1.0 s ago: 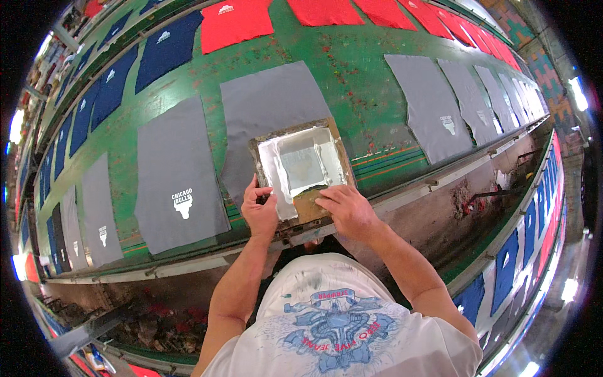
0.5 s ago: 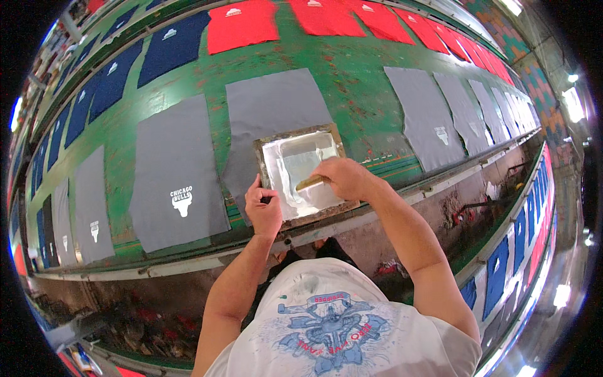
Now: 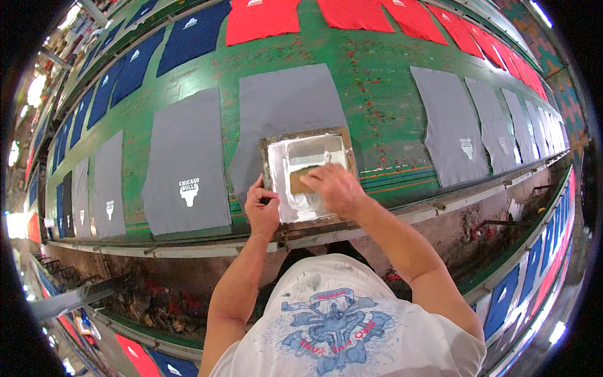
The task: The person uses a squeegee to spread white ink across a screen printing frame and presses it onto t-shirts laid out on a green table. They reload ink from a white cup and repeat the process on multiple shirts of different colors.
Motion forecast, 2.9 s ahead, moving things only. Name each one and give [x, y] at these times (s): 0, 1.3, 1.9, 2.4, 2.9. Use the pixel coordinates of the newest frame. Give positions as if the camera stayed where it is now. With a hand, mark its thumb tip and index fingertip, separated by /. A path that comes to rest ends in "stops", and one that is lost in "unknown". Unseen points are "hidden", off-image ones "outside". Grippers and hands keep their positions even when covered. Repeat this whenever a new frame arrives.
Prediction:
wooden squeegee: [307, 180] [304, 217] [311, 217] [321, 222] [314, 220]
right hand: [323, 191]/[306, 181] [319, 233]/[309, 218] [298, 138]/[298, 129] [287, 128]/[305, 139] [347, 110]/[345, 95]

